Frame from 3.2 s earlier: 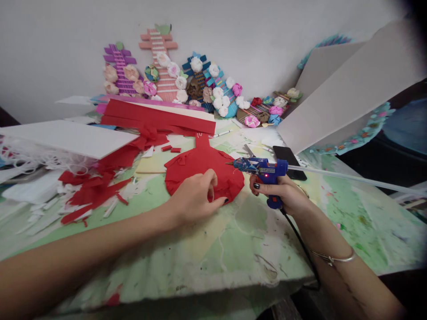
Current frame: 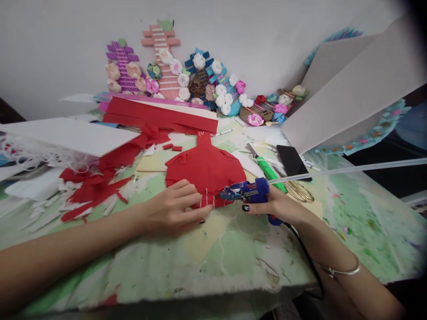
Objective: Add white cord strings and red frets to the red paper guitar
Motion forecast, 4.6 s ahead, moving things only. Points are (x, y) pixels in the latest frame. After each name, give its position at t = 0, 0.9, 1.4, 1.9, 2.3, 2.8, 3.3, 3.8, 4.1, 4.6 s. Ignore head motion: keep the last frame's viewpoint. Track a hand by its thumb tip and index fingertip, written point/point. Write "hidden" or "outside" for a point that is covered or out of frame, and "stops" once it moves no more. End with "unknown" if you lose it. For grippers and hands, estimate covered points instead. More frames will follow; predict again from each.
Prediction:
blue hot glue gun: (252, 191) (251, 191) (250, 190) (253, 189) (266, 187) (254, 191) stops
left hand: (202, 215)/(210, 209) (202, 216)/(212, 205) (202, 233)/(207, 233) (202, 236)/(201, 245) (202, 238)/(198, 243) (201, 234)/(203, 241) (201, 209)/(212, 194) stops
right hand: (244, 208)/(239, 195) (242, 208)/(235, 193) (241, 208)/(236, 195) (242, 205)/(238, 192) (253, 205)/(248, 197) (245, 209)/(244, 201) (244, 210)/(245, 204) (243, 209)/(243, 200) (242, 208)/(241, 198) (241, 207)/(239, 198)

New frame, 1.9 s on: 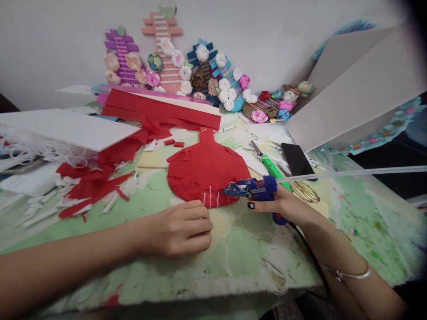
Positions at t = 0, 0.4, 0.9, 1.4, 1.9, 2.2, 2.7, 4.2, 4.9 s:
blue hot glue gun: (260, 188) (274, 186) (261, 191) (261, 191) (261, 191) (259, 190) stops
left hand: (208, 236)/(206, 246) (207, 238)/(203, 243) (206, 234)/(208, 242) (205, 208)/(216, 192) (206, 211)/(218, 191) (206, 209)/(218, 191) (206, 208)/(218, 191) (205, 206)/(216, 190) (205, 208)/(215, 185)
right hand: (249, 205)/(243, 191) (260, 206)/(254, 196) (252, 209)/(249, 200) (251, 210)/(252, 203) (250, 209)/(249, 200) (249, 208)/(247, 198) (248, 207)/(245, 197) (250, 205)/(245, 195) (247, 203)/(239, 187)

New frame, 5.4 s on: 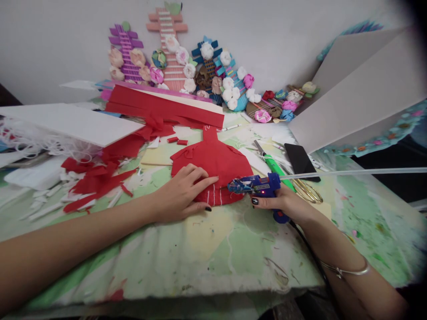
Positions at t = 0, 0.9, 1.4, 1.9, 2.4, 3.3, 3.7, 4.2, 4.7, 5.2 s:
left hand: (209, 205)/(218, 180) (209, 204)/(216, 180) (209, 205)/(220, 185) (208, 206)/(220, 190) (208, 216)/(219, 200) (208, 219)/(219, 202) (208, 219)/(219, 202) (207, 215)/(218, 201) (208, 207)/(220, 192) (208, 202)/(217, 186)
right hand: (251, 202)/(243, 184) (253, 200)/(248, 189) (251, 201)/(245, 184) (252, 203)/(245, 186) (252, 202)/(246, 187) (257, 199)/(251, 186) (252, 204)/(247, 192) (251, 204)/(248, 194) (251, 203)/(245, 187) (257, 207)/(252, 194)

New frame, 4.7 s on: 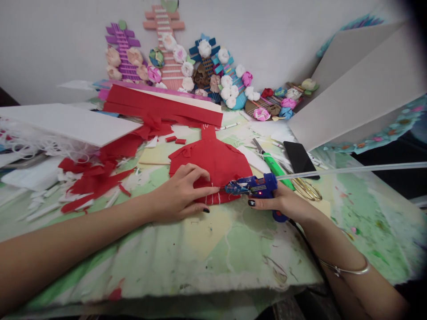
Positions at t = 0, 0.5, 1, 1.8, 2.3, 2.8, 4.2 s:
left hand: (206, 206)/(218, 191) (206, 201)/(215, 184) (205, 201)/(218, 185) (205, 197)/(220, 174) (205, 199)/(218, 186) (206, 203)/(217, 188) (199, 204)/(218, 193)
right hand: (249, 202)/(243, 185) (255, 205)/(250, 193) (250, 205)/(248, 196) (250, 207)/(243, 193) (250, 204)/(243, 189) stops

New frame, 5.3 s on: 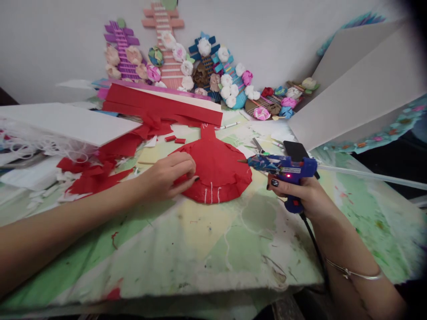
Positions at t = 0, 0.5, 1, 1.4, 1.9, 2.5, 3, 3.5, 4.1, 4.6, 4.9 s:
red paper guitar: (211, 168) (207, 168) (205, 168) (207, 168) (208, 169) (211, 164) (209, 158) (232, 132) (209, 144) (207, 153) (206, 140)
blue hot glue gun: (291, 169) (377, 179) (371, 198) (367, 211) stops
left hand: (193, 178)/(190, 182) (177, 177)/(183, 186) (165, 166)/(170, 175) (163, 166)/(169, 171) (165, 162)/(169, 165) (163, 144)/(165, 141) (203, 107)/(203, 109) (191, 105)/(186, 115) (184, 130)/(187, 126) (174, 126)/(173, 120) (195, 144)/(197, 131)
right hand: (270, 181)/(273, 176) (346, 189)/(363, 194) unknown

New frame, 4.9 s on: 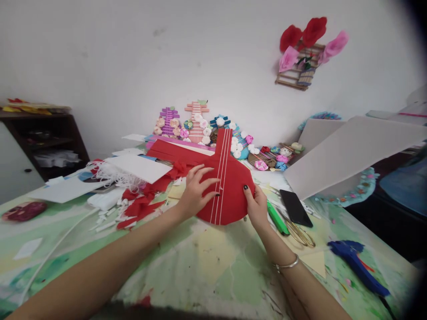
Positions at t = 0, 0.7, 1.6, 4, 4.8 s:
red paper guitar: (222, 187) (217, 188) (236, 172) (272, 164) (253, 176)
loose piece of white cord: hidden hidden hidden (234, 171) (220, 122)
left hand: (215, 189)/(217, 181) (207, 181)/(209, 182) (187, 174)/(185, 176) (240, 154)/(239, 156) (228, 92)/(226, 92)
right hand: (245, 186)/(243, 184) (245, 187)/(241, 183) (259, 184)/(260, 178) (291, 184)/(293, 178) (276, 187)/(276, 181)

